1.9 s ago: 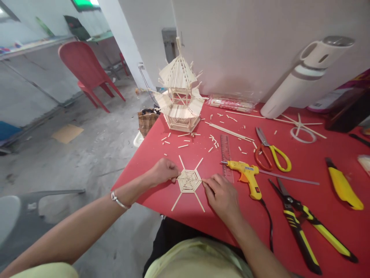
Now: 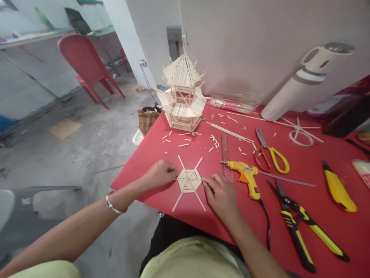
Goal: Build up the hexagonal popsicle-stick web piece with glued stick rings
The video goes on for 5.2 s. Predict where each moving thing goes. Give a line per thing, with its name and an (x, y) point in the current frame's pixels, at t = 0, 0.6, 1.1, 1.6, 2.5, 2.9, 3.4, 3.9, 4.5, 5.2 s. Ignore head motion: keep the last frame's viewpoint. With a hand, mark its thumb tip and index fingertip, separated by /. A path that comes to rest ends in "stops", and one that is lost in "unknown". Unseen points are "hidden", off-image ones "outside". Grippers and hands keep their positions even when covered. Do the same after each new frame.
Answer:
left hand: (176, 175)/(175, 181) (172, 171)/(171, 177) (167, 172)/(166, 176) (168, 183)/(169, 181) (168, 171)/(169, 170) (177, 167)/(176, 170) (178, 153)/(182, 153) (191, 147)/(189, 152) (248, 141)/(248, 142) (200, 146)/(201, 148)
right hand: (206, 182)/(202, 181) (205, 183)/(202, 181) (206, 182)/(204, 177) (203, 204)/(207, 201) (216, 193)/(214, 188) (211, 187)/(208, 183) (228, 180)/(225, 176) (254, 180)/(248, 172) (252, 179)/(250, 171) (240, 181)/(238, 172)

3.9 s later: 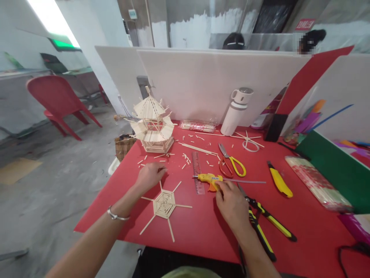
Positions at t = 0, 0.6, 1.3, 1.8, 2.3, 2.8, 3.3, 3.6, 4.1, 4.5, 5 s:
short wooden stick: hidden hidden (172, 164) (156, 194) (156, 193) (156, 196) (156, 196) (156, 196) (158, 168) hidden hidden
long wooden stick: (198, 149) (198, 149) (198, 149) (198, 149) (198, 149) (198, 149) (198, 149) (198, 149) (198, 149) (198, 149) (191, 147)
left hand: (165, 169)/(164, 174) (213, 156)/(214, 157) (172, 167)/(173, 169) (155, 194)/(153, 197) (157, 190)/(152, 193) (156, 196)/(151, 199) (157, 198)/(152, 199) (156, 197)/(150, 198) (153, 176)/(152, 179) (157, 159)/(157, 160) (171, 159)/(170, 162)
right hand: (220, 189)/(216, 183) (220, 189)/(217, 181) (207, 192)/(205, 184) (188, 208)/(187, 203) (190, 210)/(189, 207) (193, 209)/(191, 206) (194, 209)/(191, 206) (194, 209)/(192, 206) (186, 199)/(184, 199) (190, 170)/(189, 170) (201, 149)/(204, 145)

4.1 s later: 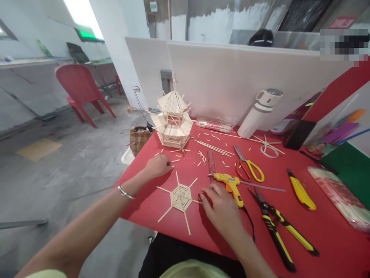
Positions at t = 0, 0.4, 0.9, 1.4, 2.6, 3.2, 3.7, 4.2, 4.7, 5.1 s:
long wooden stick: (214, 148) (214, 148) (206, 145) (202, 141) (174, 214) (156, 197) (155, 204) stops
left hand: (170, 168)/(169, 170) (174, 152)/(173, 153) (188, 153)/(187, 156) (207, 146)/(202, 154) (183, 212)/(183, 190) (164, 192)/(170, 193) (165, 194)/(170, 193) (166, 194)/(171, 193) (167, 195)/(170, 195) (168, 194)/(170, 196)
right hand: (205, 194)/(202, 194) (209, 167)/(207, 166) (217, 148)/(220, 144) (210, 147)/(210, 150) (276, 231)/(289, 218) (198, 202)/(196, 196) stops

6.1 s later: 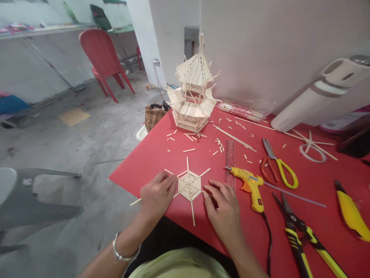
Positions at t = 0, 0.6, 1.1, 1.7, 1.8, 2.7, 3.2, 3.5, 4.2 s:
black and yellow cutting pliers: (297, 231) (297, 231) (297, 231) (297, 231) (297, 231) (236, 235) (194, 193) (193, 191) (200, 193)
long wooden stick: (161, 187) (161, 187) (161, 187) (161, 184) (171, 181) (174, 182) (152, 166) (156, 165) (169, 168)
left hand: (174, 178)/(176, 178) (174, 179)/(175, 179) (174, 179)/(176, 179) (175, 176)/(177, 176) (185, 173)/(188, 174) (206, 178)/(196, 173) (174, 158)/(172, 161) (176, 160)/(175, 161) (186, 166)/(177, 177)
right hand: (208, 193)/(205, 187) (208, 192)/(205, 188) (208, 193)/(205, 188) (228, 198)/(226, 189) (257, 208)/(259, 197) outside/(205, 252) (190, 231)/(194, 180) (191, 220)/(193, 176) (198, 224)/(200, 180)

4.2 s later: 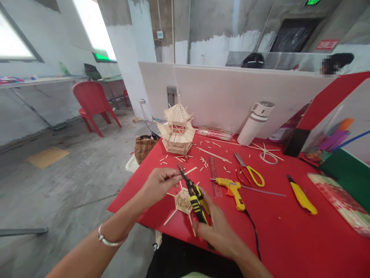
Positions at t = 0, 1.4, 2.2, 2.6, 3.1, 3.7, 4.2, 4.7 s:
black and yellow cutting pliers: (195, 199) (204, 207) (202, 192) (206, 184) (205, 194) (191, 206) (174, 220) (166, 230)
long wooden stick: (171, 181) (175, 185) (177, 173) (166, 172) (169, 168) stops
small wooden stick segment: hidden hidden hidden (183, 166) (188, 167) (175, 177) (146, 195) (130, 209)
left hand: (182, 177)/(177, 187) (190, 181)/(183, 190) (191, 169)/(188, 174) (185, 161)/(186, 154) (190, 169)/(189, 168) (175, 189)/(172, 186) (149, 204)/(150, 202) (131, 214)/(134, 210)
right hand: (197, 225)/(193, 189) (214, 238)/(200, 219) (202, 208)/(198, 194) (213, 200)/(202, 192) (232, 213)/(194, 207) (198, 234)/(199, 195) (183, 250)/(178, 206) (170, 263)/(162, 225)

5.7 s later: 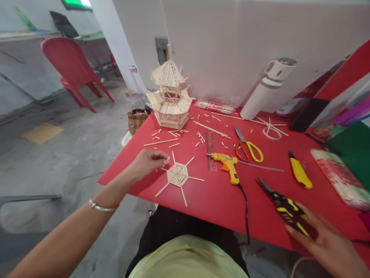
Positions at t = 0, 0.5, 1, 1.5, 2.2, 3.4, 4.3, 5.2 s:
black and yellow cutting pliers: (265, 201) (283, 202) stops
scissors with red and yellow handles: (246, 145) (246, 145) (246, 145) (246, 145) (246, 145) (246, 145) (247, 137) (171, 177)
small wooden stick segment: (168, 160) (170, 162) (171, 166) (171, 166) (169, 168) (170, 164) (188, 146) (129, 170)
left hand: (169, 164)/(168, 160) (173, 163)/(170, 167) (174, 165)/(171, 167) (172, 166)/(167, 169) (167, 167)/(166, 170) (168, 163)/(163, 166) (193, 151)/(188, 146) (137, 174)/(141, 180)

